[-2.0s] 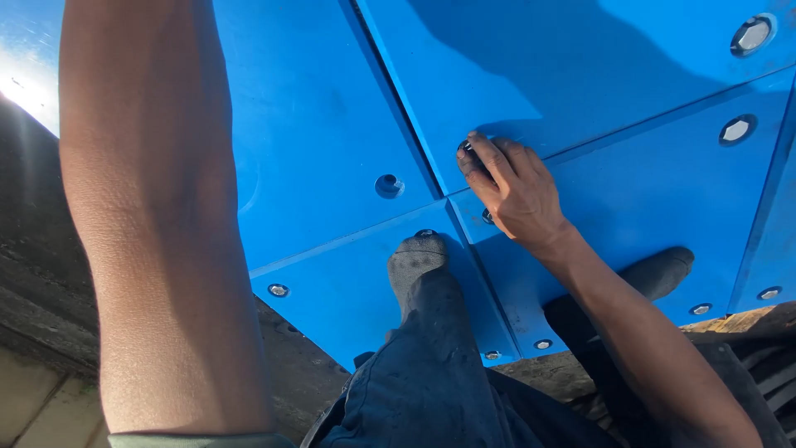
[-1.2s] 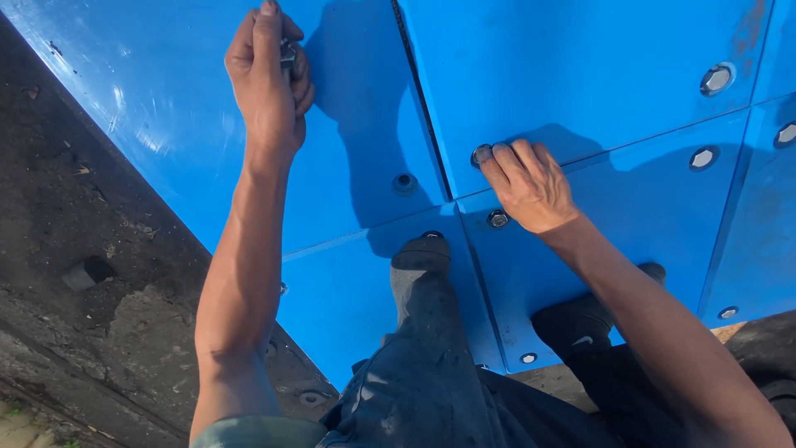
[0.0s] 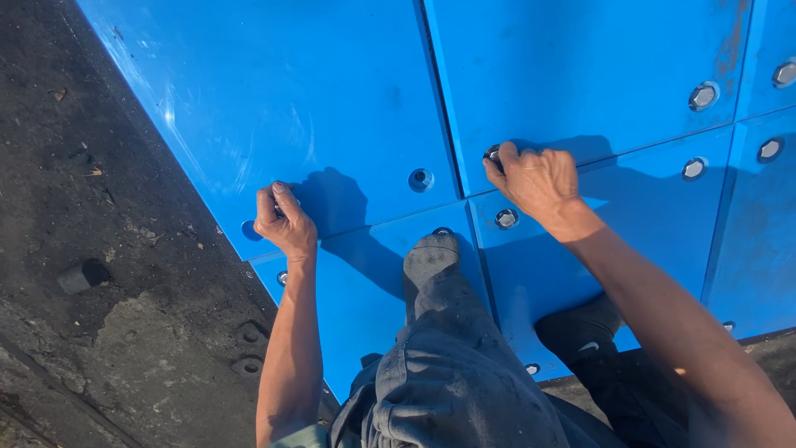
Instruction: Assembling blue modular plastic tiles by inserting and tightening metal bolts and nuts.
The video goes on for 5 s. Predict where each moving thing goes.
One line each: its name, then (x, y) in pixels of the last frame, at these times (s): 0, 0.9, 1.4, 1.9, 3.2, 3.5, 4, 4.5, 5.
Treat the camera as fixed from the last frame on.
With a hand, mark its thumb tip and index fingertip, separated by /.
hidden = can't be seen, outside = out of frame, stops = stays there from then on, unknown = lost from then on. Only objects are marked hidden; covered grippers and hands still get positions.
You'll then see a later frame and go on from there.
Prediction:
blue plastic tile: (267, 75) (267, 75) (267, 75) (267, 75) (267, 75) (267, 75) (290, 122) (292, 126) (299, 83)
left hand: (277, 183)/(291, 191) (285, 179)/(292, 185) (282, 178)/(288, 188) (282, 171)/(289, 182) (240, 236)/(255, 235) (208, 250)/(214, 249) (219, 236)/(232, 235) (228, 234)/(235, 234) (235, 238)/(239, 244)
right hand: (493, 163)/(520, 166) (494, 162)/(510, 156) (484, 173)/(507, 161) (495, 172)/(503, 157) (506, 170)/(494, 163) (503, 161)/(505, 156) (400, 97)/(379, 93) (419, 88)/(405, 85) (428, 133)/(407, 115)

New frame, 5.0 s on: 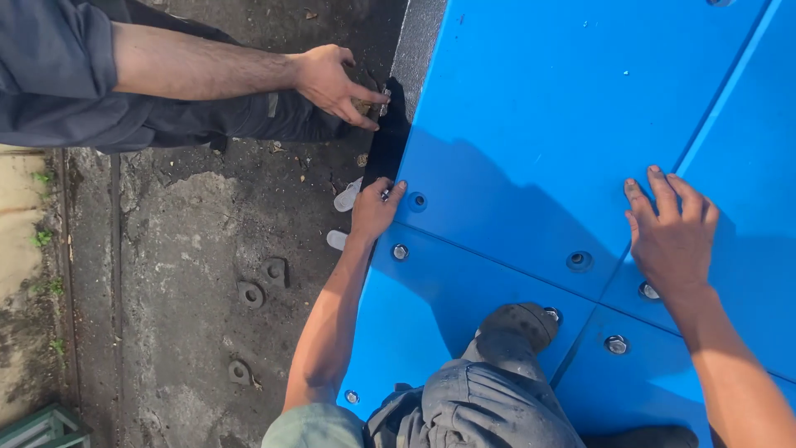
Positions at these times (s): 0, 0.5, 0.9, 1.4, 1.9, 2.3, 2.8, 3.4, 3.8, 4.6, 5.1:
silver hex bolt: hidden hidden hidden hidden hidden hidden hidden hidden hidden (549, 214) (568, 227)
silver hex bolt: hidden hidden hidden hidden hidden hidden hidden hidden hidden (534, 229) (554, 242)
silver flat washer: hidden hidden hidden hidden hidden hidden hidden hidden hidden (517, 240) (532, 255)
silver flat washer: hidden hidden hidden hidden hidden hidden hidden hidden hidden (513, 242) (531, 251)
blue plastic tile: (572, 118) (537, 147) stops
left hand: (405, 185)/(395, 192) (402, 226)/(388, 208) (424, 253)/(421, 235) (424, 241)/(417, 220) (427, 227)/(418, 203) (433, 226)/(426, 205) (435, 217)/(428, 200) (433, 215)/(427, 201) (431, 217)/(426, 201) (509, 201)/(554, 192) (528, 206)/(580, 198)
right hand: (623, 220)/(622, 195) (602, 286)/(600, 261) (598, 292)/(598, 270) (581, 298)/(588, 277) (579, 298)/(588, 277) (577, 294)/(584, 271) (578, 288)/(587, 267) (579, 286)/(585, 264) (579, 287)/(585, 265) (526, 263)/(534, 244) (532, 274)/(542, 264)

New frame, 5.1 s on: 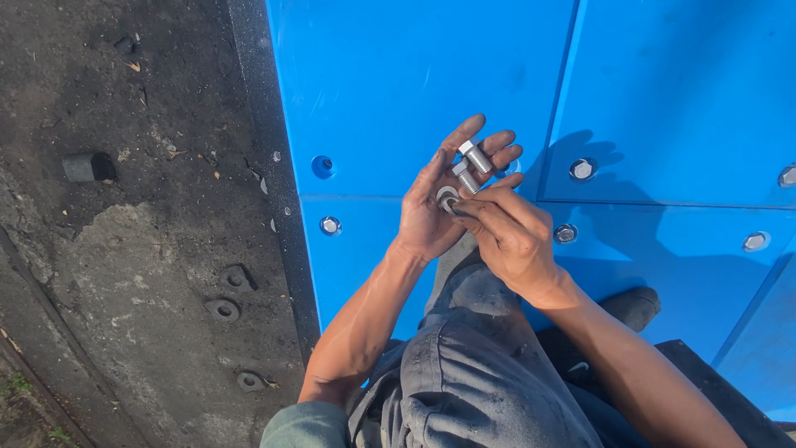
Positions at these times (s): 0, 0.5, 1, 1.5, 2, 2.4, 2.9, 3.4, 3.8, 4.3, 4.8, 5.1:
silver hex bolt: (474, 156) (513, 153) (508, 174) (576, 187) (504, 215) (498, 212) (501, 166) (503, 166) (496, 172) (503, 165) (497, 173) hidden
silver hex bolt: (465, 178) (493, 176) (489, 186) hidden hidden hidden hidden hidden hidden hidden hidden hidden
silver flat washer: (448, 199) (492, 196) (500, 204) (508, 211) (514, 216) (502, 212) hidden hidden hidden hidden hidden hidden
left hand: (425, 149)/(478, 117) (467, 139)/(523, 123) (466, 158)/(517, 147) (458, 180)/(453, 208) (499, 225)/(483, 219) (487, 219)/(484, 228) (339, 168)/(344, 166) (291, 164)/(284, 158) (290, 161)/(294, 162) stops
right hand: (455, 219)/(461, 206) (498, 197)/(516, 191) (484, 209)/(495, 190) (561, 178)/(579, 178) (504, 227)/(506, 196) (508, 223)/(508, 200) (509, 174)/(502, 164) (505, 178)/(504, 168) (494, 173)/(512, 171) (500, 190)/(526, 169) (499, 166)/(513, 167) (487, 174)/(523, 170)

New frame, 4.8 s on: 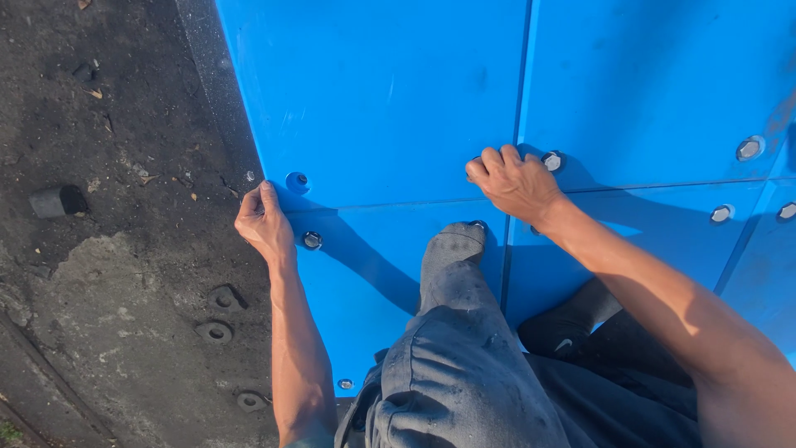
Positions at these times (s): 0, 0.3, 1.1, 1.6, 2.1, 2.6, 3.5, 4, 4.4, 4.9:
silver hex bolt: (473, 173) hidden hidden (457, 163) (464, 166) (472, 170) stops
silver hex bolt: hidden hidden hidden hidden hidden hidden (425, 222) (430, 230) (426, 226) (446, 221)
silver flat washer: hidden hidden hidden hidden hidden hidden (395, 233) (367, 223) (409, 226) (433, 216)
right hand: (474, 167)/(487, 166) (463, 175)/(498, 167) (469, 171)/(479, 165) (477, 181)/(488, 176) (454, 176)/(468, 170) (467, 180)/(488, 177) (437, 234)/(438, 216) (447, 232)/(447, 206) (429, 246)/(427, 217) (449, 232)/(452, 203)

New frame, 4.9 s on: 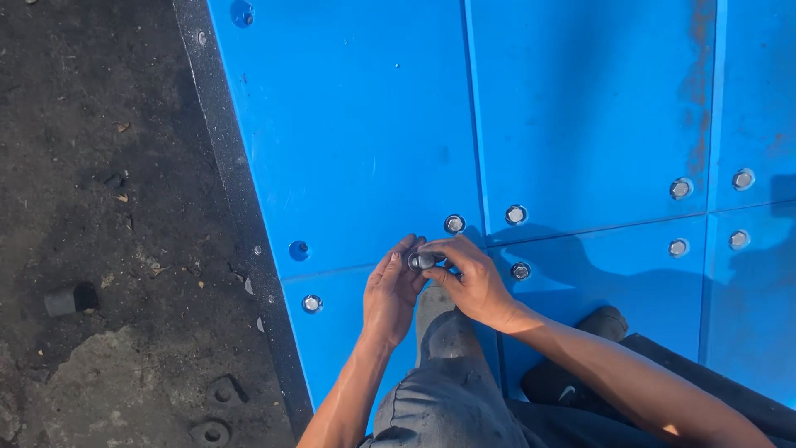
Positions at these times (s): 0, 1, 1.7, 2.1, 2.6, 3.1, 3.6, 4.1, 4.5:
silver hex bolt: (423, 260) (443, 257) (557, 124) outside outside outside outside outside outside
silver flat washer: (413, 259) hidden (559, 121) outside hidden hidden hidden hidden hidden
left hand: (395, 253)/(415, 236) (448, 268)/(449, 242) (446, 23)/outside outside outside stops
right hand: (427, 270)/(426, 245) (464, 245)/(451, 230) (561, 129)/(555, 115) outside outside outside outside outside outside

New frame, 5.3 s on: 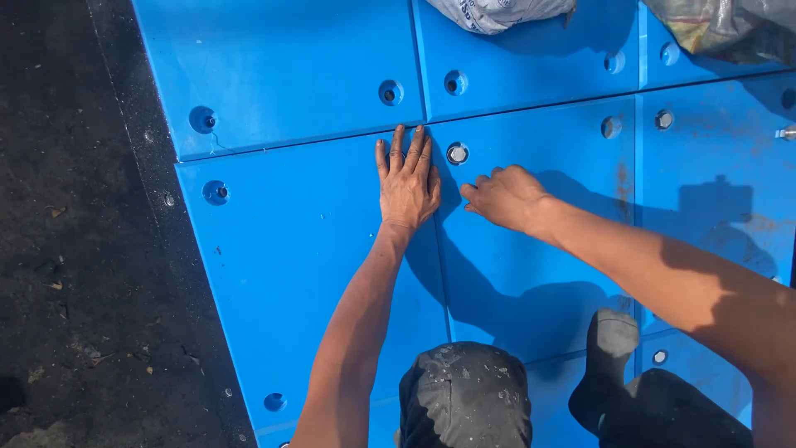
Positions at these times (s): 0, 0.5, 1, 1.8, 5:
left hand: (431, 159)/(426, 125) (417, 174)/(418, 140) (265, 370)/(237, 349) (317, 368)/(290, 338) (578, 151)/(560, 134)
right hand: (472, 195)/(484, 182) (502, 170)/(490, 150) (452, 155)/(462, 137) (454, 145)/(452, 139) outside

